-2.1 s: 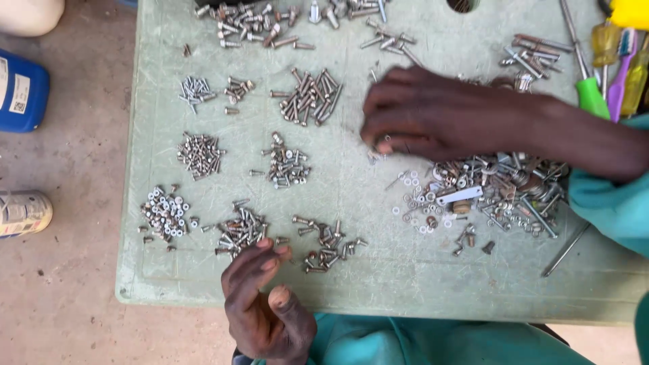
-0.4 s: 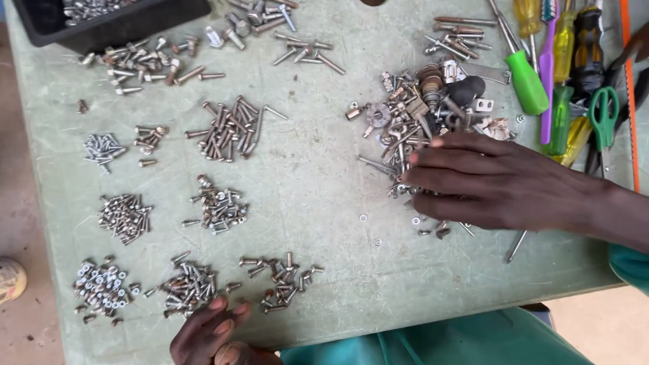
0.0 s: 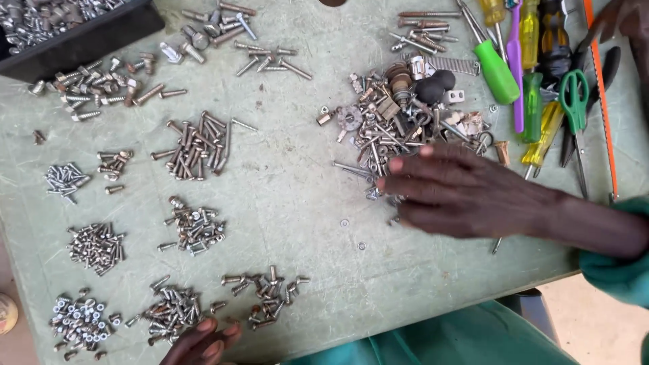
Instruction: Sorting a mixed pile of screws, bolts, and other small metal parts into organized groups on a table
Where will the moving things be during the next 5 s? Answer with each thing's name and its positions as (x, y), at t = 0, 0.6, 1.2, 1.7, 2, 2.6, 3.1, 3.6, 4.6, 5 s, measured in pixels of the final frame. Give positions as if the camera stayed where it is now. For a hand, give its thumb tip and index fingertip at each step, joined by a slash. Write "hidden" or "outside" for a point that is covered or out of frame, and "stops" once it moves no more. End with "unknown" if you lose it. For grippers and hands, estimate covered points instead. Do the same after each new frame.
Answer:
mixed pile of metal hardware: (411, 130) (407, 129) (422, 128) (434, 113) (415, 110) (365, 169) stops
bunch of short screws: (266, 294) (266, 294) (266, 294) (266, 294) (266, 294) (266, 294) (266, 294) (266, 294) (305, 248) (307, 267)
left hand: (212, 348)/(217, 332) (218, 362)/(217, 339) (216, 353)/(213, 337) (214, 310)/(240, 310) unknown
right hand: (412, 220)/(392, 211) (390, 248)/(359, 186) (364, 182)/(340, 121) (340, 177)/(314, 118) (392, 177)/(370, 122) (391, 201)/(360, 160) (404, 235)/(362, 203) (350, 290)/(331, 270) (323, 245)/(306, 229) (324, 239)/(305, 218)

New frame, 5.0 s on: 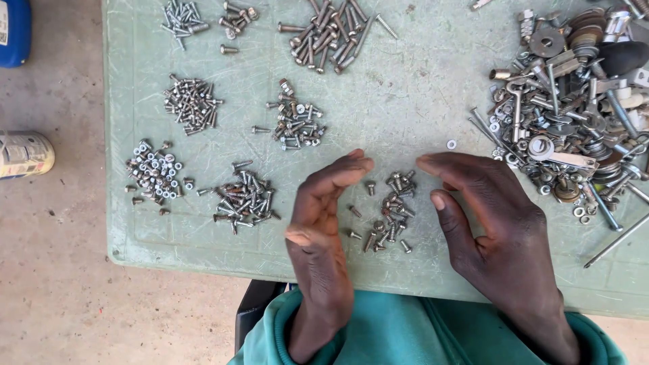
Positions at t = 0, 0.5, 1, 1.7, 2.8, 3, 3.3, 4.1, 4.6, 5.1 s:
bunch of short screws: (390, 213) (390, 213) (390, 213) (377, 222) (368, 200) (388, 206) (374, 198) (292, 222) (321, 201) (348, 182)
left hand: (292, 239)/(361, 174) (291, 226)/(364, 169) (284, 237)/(356, 175) (304, 241)/(366, 176) (343, 244)/(388, 196) (345, 225)/(398, 189) (336, 244)/(390, 189) (237, 176)/(292, 223) (245, 175)/(294, 228) (304, 143)/(369, 120)
right hand: (438, 193)/(422, 165) (422, 216)/(397, 177) (415, 234)/(398, 189) (373, 277)/(379, 189) (384, 245)/(364, 209) (389, 223)/(382, 213) (413, 207)/(412, 192) (423, 205)/(422, 154) (380, 219)/(378, 210) (410, 200)/(410, 186)

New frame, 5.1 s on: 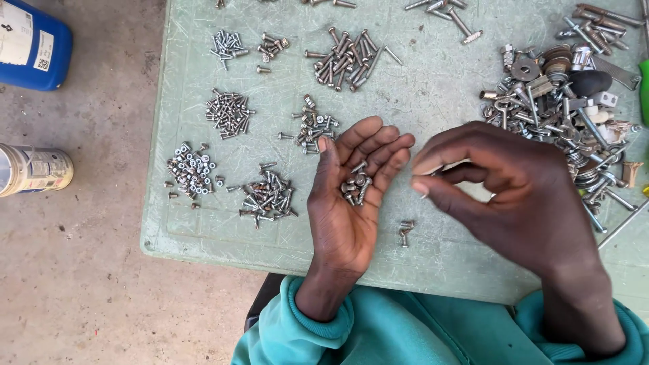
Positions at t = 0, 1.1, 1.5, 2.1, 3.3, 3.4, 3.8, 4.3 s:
bunch of short screws: (356, 186) (275, 211) (307, 200) (329, 203) (355, 204) (356, 204) (382, 207) hidden
left hand: (323, 143)/(376, 127) (237, 172)/(280, 201) (265, 172)/(308, 153) (308, 168)/(334, 156) (327, 177)/(353, 154) (330, 175)/(356, 152) (349, 170)/(399, 152) (333, 171)/(362, 224)
right hand: (409, 187)/(409, 175) (359, 259)/(347, 245) (376, 215)/(378, 218) (420, 260)/(392, 248) (445, 241)/(420, 221) (426, 234)/(411, 217) (458, 209)/(452, 196) (486, 207)/(479, 200)

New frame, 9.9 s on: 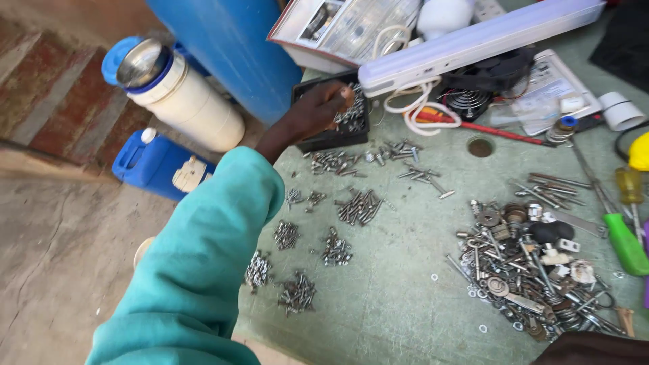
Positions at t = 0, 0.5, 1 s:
left hand: (349, 89)/(357, 94) (243, 286)/(256, 262) (329, 308)/(294, 271)

